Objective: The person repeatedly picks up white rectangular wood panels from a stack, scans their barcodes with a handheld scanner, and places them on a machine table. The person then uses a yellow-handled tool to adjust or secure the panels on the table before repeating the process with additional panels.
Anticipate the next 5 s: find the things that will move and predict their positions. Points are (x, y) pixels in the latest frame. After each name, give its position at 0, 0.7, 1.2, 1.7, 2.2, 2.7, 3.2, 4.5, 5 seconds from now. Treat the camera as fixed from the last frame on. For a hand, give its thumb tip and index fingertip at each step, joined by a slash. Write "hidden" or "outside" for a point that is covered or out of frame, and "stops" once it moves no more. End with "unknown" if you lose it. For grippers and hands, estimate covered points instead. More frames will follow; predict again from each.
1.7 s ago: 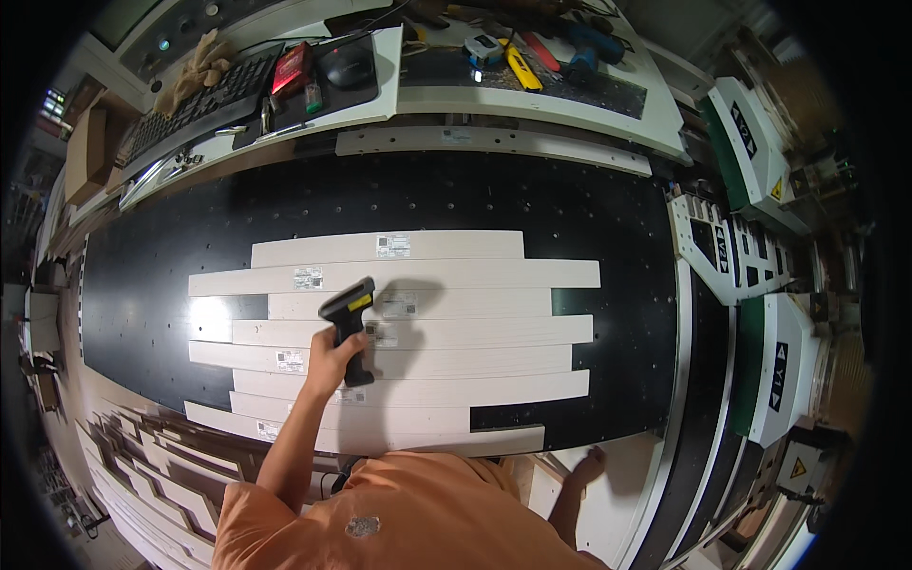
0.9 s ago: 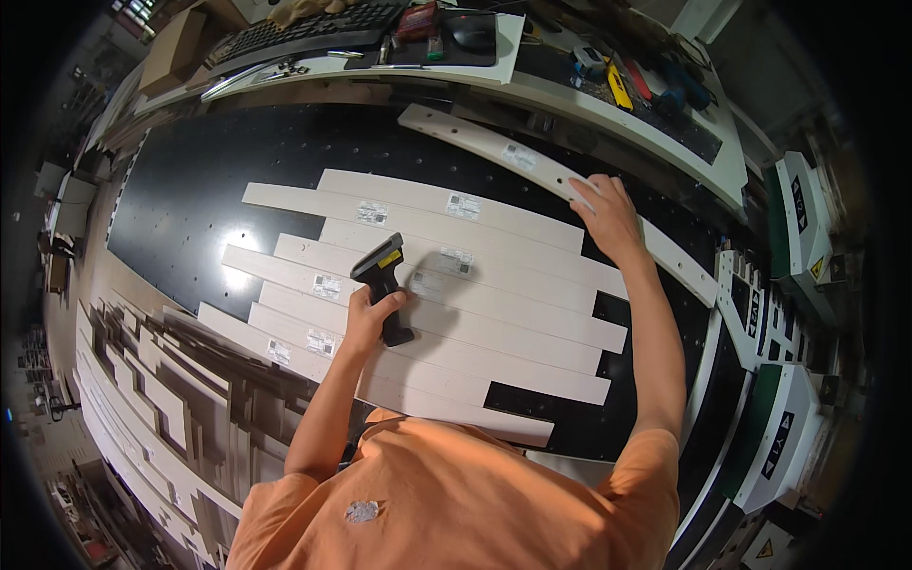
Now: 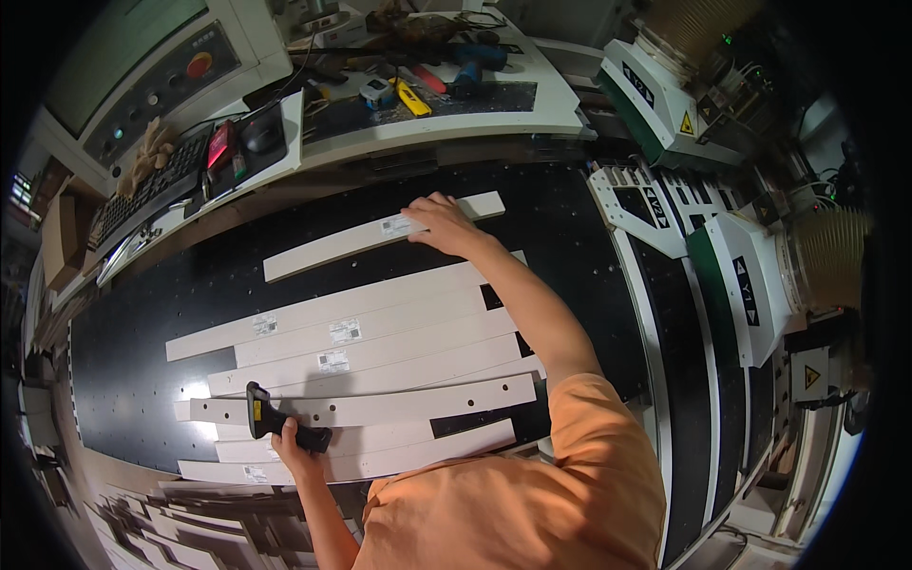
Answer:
black handheld barcode scanner: (278, 420) (269, 420) (272, 424) (239, 564) outside outside outside outside outside
long white panel with drilled holes: (356, 410) (358, 410) (341, 419) (250, 560) outside outside hidden outside outside
shorter white labelled panel: (388, 231) (524, 158) (521, 153) hidden hidden hidden hidden hidden hidden
left hand: (287, 419)/(290, 419) (278, 420)/(283, 417) (282, 422)/(285, 423) (255, 562)/(248, 550) outside outside outside outside outside
right hand: (413, 240)/(406, 214) (484, 177)/(495, 173) (497, 181)/(503, 184) (495, 159)/(496, 156) (375, 567)/outside outside outside outside outside

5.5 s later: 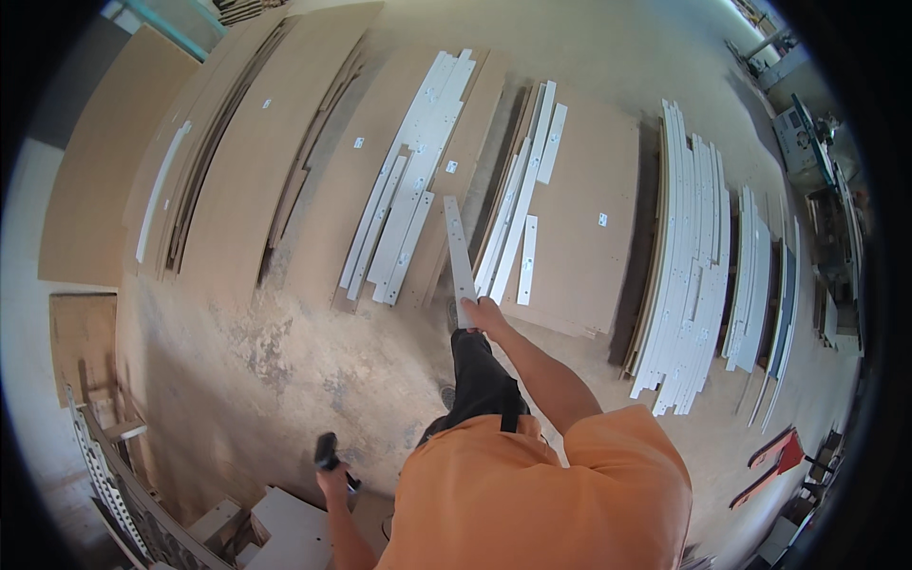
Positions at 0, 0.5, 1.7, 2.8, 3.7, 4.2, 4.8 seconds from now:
black handheld barcode scanner: (331, 457) (345, 487) (355, 392) (607, 556) outside outside outside
long white panel with drilled holes: (459, 261) (442, 134) (469, 121) hidden hidden hidden hidden
left hand: (344, 464)/(338, 462) (365, 500)/(359, 491) (361, 408)/(349, 400) (599, 556)/(605, 548) outside outside outside
right hand: (463, 297)/(467, 311) (441, 198)/(450, 208) (501, 416)/(503, 418) (471, 552)/(469, 551) outside outside outside

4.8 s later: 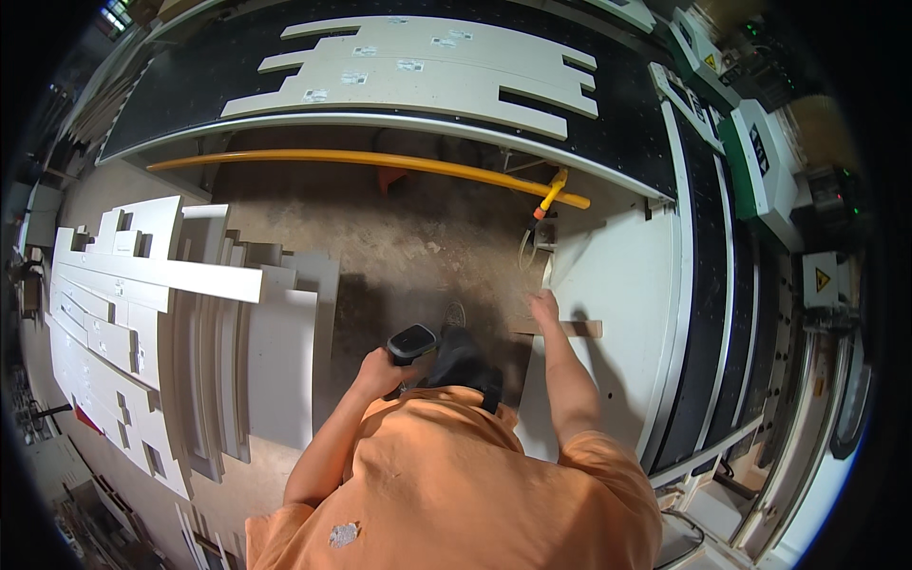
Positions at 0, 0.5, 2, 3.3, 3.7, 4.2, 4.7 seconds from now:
black handheld barcode scanner: (409, 346) (405, 321) (439, 200) (423, 16) (423, 24) (412, 23) (412, 18)
yellow-handled air blow gun: (553, 188) (587, 199) (578, 271) (737, 215) (677, 268) (598, 240) (618, 375)
left hand: (414, 372)/(401, 364) (414, 340)/(404, 343) (454, 214)/(446, 216) (436, 16)/(433, 24) (433, 25)/(425, 36) (423, 21)/(421, 30) (425, 19)/(425, 28)
right hand: (529, 296)/(534, 299) (575, 207)/(570, 212) (574, 321)/(559, 295) (725, 269)/(744, 247) (658, 307)/(676, 288) (570, 244)/(591, 257) (606, 385)/(618, 407)

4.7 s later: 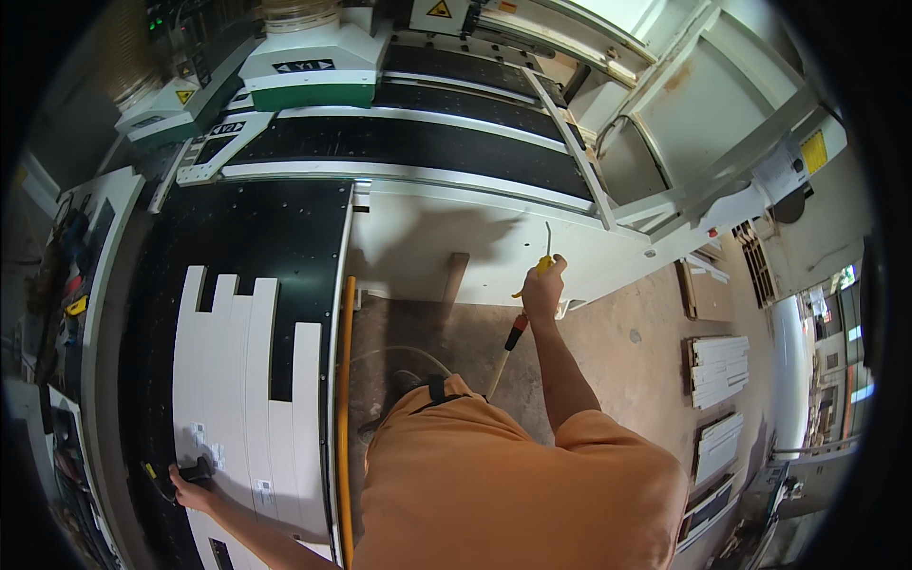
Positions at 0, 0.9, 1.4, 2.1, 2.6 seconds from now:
yellow-handled air blow gun: (543, 268) (357, 483) (358, 298) (302, 417) (283, 354)
right hand: (539, 269)/(556, 255) (385, 493)/(347, 477) (360, 305)/(362, 316) (314, 417)/(334, 425) (292, 360)/(312, 368)

